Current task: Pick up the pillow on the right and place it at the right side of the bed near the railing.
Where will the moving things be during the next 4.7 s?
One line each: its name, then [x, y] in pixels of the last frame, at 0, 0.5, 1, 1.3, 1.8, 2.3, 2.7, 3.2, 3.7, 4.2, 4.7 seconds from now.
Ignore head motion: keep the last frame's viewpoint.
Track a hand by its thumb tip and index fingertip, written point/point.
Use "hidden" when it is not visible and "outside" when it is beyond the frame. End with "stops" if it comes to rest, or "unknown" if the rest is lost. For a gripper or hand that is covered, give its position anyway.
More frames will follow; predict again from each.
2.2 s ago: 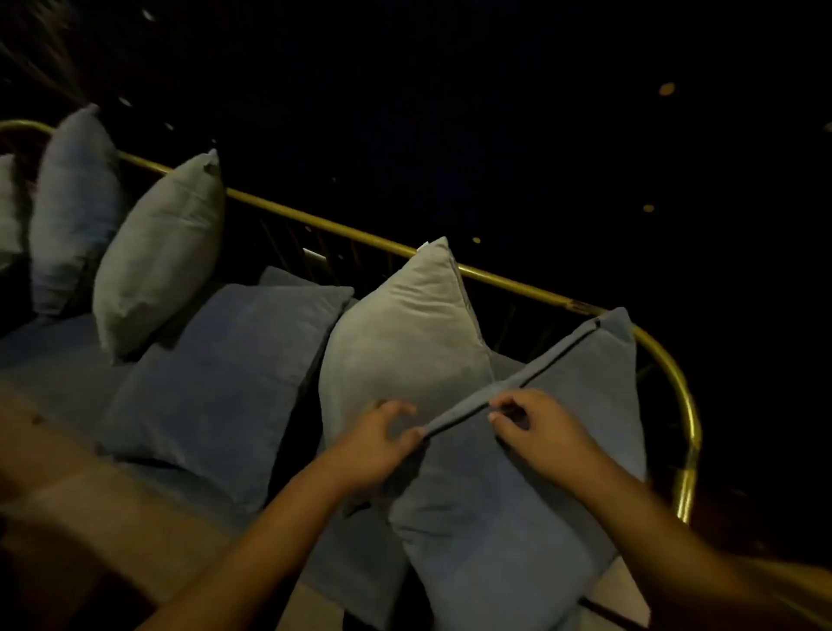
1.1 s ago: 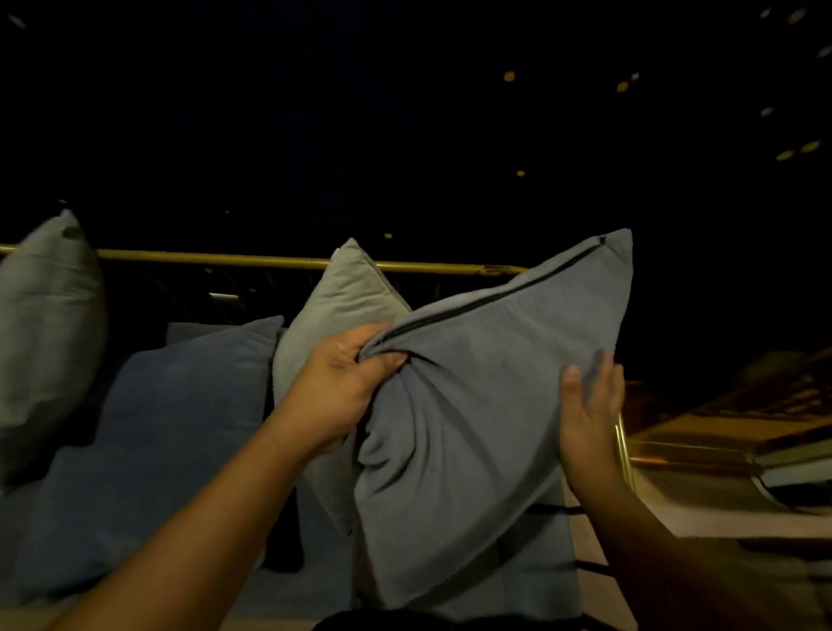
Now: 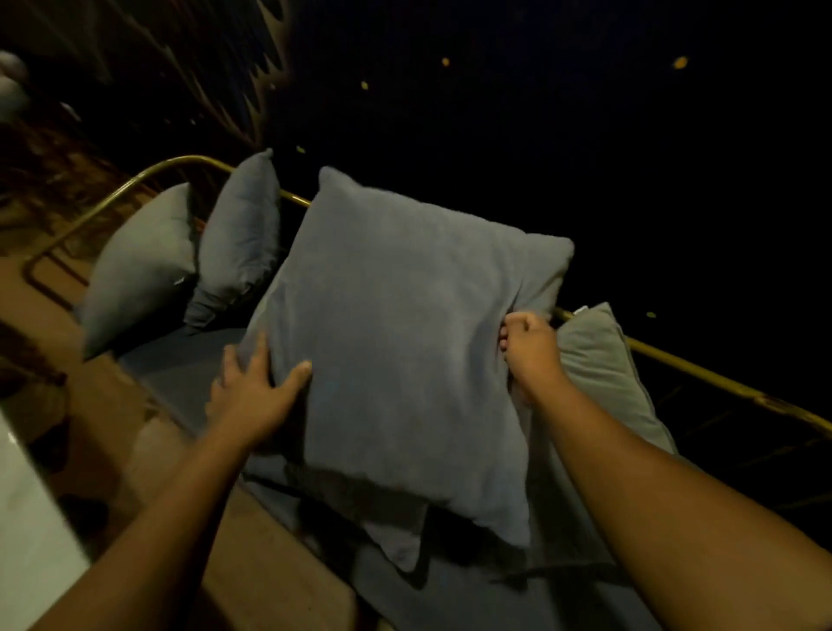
blue-grey zippered pillow: [410, 351] [398, 359] [398, 359] [398, 359] [398, 359] [398, 359] [398, 359] [398, 359] [406, 358] [423, 359] [620, 337]
light grey pillow: [598, 390] [598, 390] [594, 427] [644, 458] [669, 541] [655, 544] [616, 601] [607, 610] stops
left hand: [308, 360]/[265, 332] [445, 394]/[434, 377] [552, 477]/[550, 465] [556, 478]/[542, 462] [584, 497]/[538, 473] [589, 514]/[559, 485] [586, 571]/[535, 514] [556, 503]/[548, 481] [379, 342]/[366, 326] [348, 313]/[334, 313] [514, 327]/[511, 309]
right hand: [509, 312]/[493, 330] [524, 410]/[526, 396] [627, 473]/[660, 468] [720, 509]/[731, 514] [739, 586]/[778, 594] outside outside [649, 532]/[658, 515] [474, 359]/[502, 355] [521, 352]/[508, 358] [768, 417]/[746, 406]

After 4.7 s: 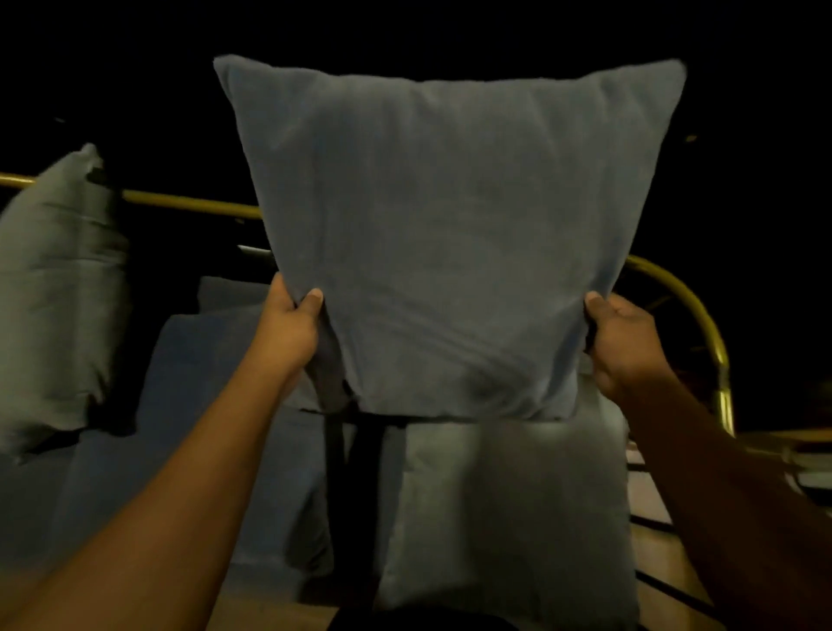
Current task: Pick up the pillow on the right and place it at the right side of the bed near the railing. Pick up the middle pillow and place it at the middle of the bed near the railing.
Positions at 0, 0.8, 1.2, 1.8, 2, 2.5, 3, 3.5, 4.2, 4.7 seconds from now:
blue-grey zippered pillow: [449, 241] [518, 279] [525, 271] [451, 310] stops
grey-green pillow: [58, 299] [58, 299] [58, 299] [58, 299] [58, 299] [58, 299] [50, 301] [26, 283] [245, 356] [471, 472]
left hand: [317, 285]/[307, 259] [479, 297]/[440, 276] [490, 270]/[443, 232] [475, 344]/[464, 324] [389, 403]/[393, 390] [54, 406]/[71, 394] [44, 367]/[9, 369] outside [38, 334]/[87, 350] [346, 419]/[362, 413]
right hand: [591, 291]/[571, 284] [632, 332]/[640, 311] [662, 305]/[710, 272] [586, 343]/[590, 317] [454, 390]/[445, 369] [226, 418]/[227, 417] [103, 363]/[123, 350] outside/[49, 248] [263, 377]/[267, 356] [614, 565]/[641, 559]

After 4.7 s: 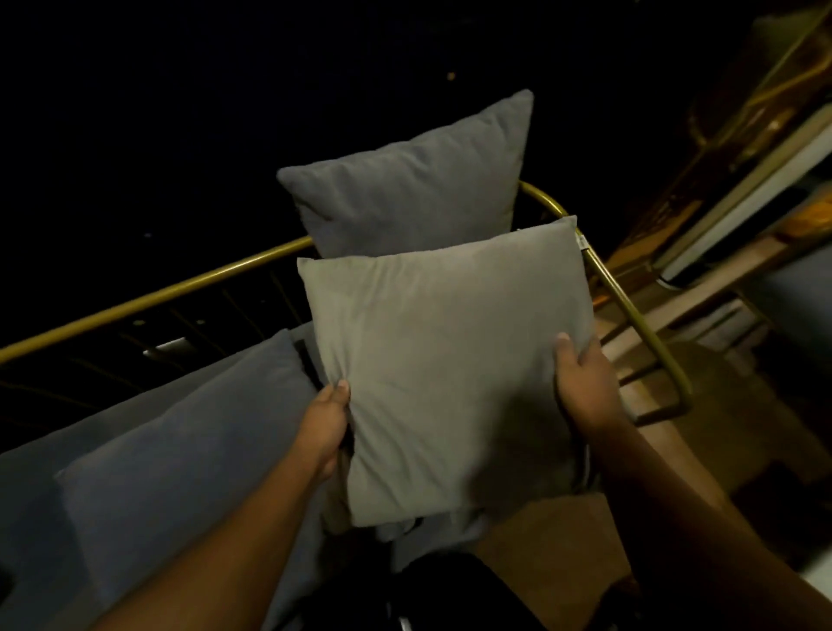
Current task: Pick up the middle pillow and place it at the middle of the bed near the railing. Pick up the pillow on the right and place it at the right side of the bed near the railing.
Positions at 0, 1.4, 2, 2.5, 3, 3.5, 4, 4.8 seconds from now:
blue square pillow: [189, 481] [226, 503] [154, 548] [117, 583] [138, 575] [142, 618] stops
grey-green pillow: [455, 371] [380, 365] [380, 365] [380, 365] [380, 365] [380, 365] [463, 374] [262, 368]
left hand: [344, 382]/[353, 378] [127, 523]/[103, 541] [8, 558]/outside outside outside [223, 447]/[233, 428] [406, 349]/[371, 343] [75, 301]/[81, 276]
right hand: [557, 332]/[575, 330] [263, 410]/[307, 398] [201, 451]/[245, 437] [124, 505]/[186, 485] [147, 518]/[181, 495] [300, 410]/[306, 405] [500, 365]/[504, 354] [395, 320]/[429, 323]

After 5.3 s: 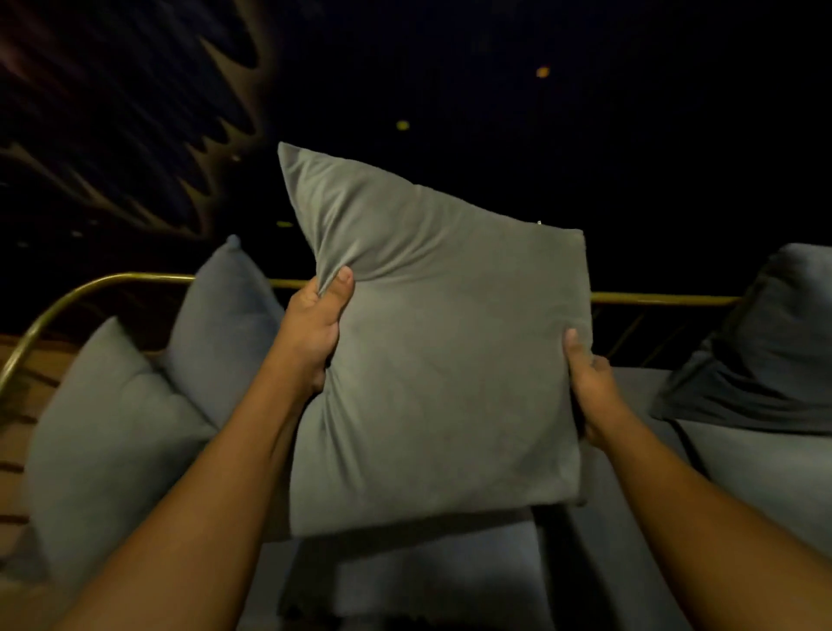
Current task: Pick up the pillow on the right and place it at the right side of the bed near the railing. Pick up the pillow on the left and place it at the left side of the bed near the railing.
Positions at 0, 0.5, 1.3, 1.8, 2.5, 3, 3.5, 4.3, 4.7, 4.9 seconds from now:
grey-green pillow: [442, 351] [432, 289] [462, 250] [442, 297] [442, 318] [452, 324] stops
light grey pillow: [104, 442] [104, 442] [104, 442] [104, 442] [104, 442] [104, 442] [104, 442] [72, 428] [28, 384] [38, 352]
left hand: [349, 268]/[366, 262] [296, 266]/[294, 259] [364, 281]/[348, 270] [370, 308]/[332, 291] [380, 292]/[349, 258] [339, 333]/[334, 314] [155, 379]/[160, 372] [59, 428]/[67, 425] outside/[2, 415] outside/[21, 396]
right hand: [566, 325]/[554, 354] [529, 306]/[516, 318] [541, 269]/[528, 288] [494, 325]/[514, 329] [446, 305]/[485, 273] [407, 322]/[426, 296] [209, 367]/[217, 364] [97, 424]/[133, 409] [22, 365]/[22, 366] [33, 318]/[31, 312]

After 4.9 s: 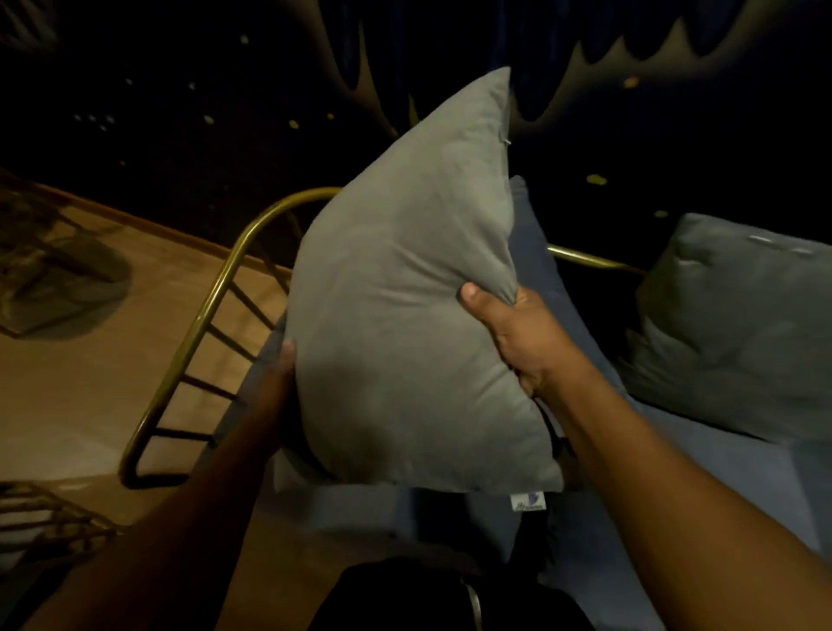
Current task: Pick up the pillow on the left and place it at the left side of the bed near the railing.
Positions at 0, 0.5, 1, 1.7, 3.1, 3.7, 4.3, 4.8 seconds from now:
blue velvet pillow: [546, 273] [546, 273] [546, 273] [546, 273] [457, 282] [348, 258] [314, 345] [310, 357]
light grey pillow: [410, 319] [614, 378] outside [769, 498] [711, 434] stops
left hand: [300, 334]/[309, 343] [517, 330]/[508, 335] [799, 422]/[779, 436] [734, 507]/[724, 543] [387, 333]/[388, 329] [313, 309]/[310, 313] [257, 336]/[254, 351] [247, 355]/[242, 359]
right hand: [460, 287]/[454, 278] outside outside outside [505, 322]/[549, 312] [442, 266]/[438, 271] [410, 396]/[407, 422] [400, 419]/[414, 430]

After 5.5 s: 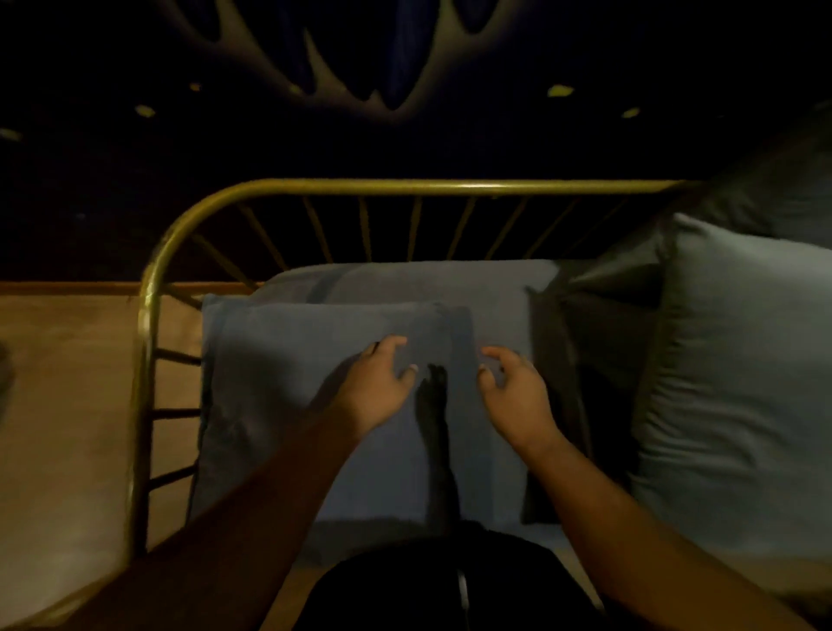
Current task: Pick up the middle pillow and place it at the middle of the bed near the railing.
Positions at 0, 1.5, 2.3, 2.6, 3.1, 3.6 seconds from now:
light grey pillow: [741, 384] outside [356, 155] [309, 144] [312, 176] [309, 198]
left hand: [412, 365]/[402, 337] outside [167, 162]/[157, 126] [190, 182]/[164, 144] [213, 214]/[185, 212] [242, 229]/[187, 154]
right hand: [484, 369]/[485, 351] outside [556, 209]/[539, 226] [480, 203]/[471, 216] [393, 197]/[477, 146] [391, 210]/[467, 167]

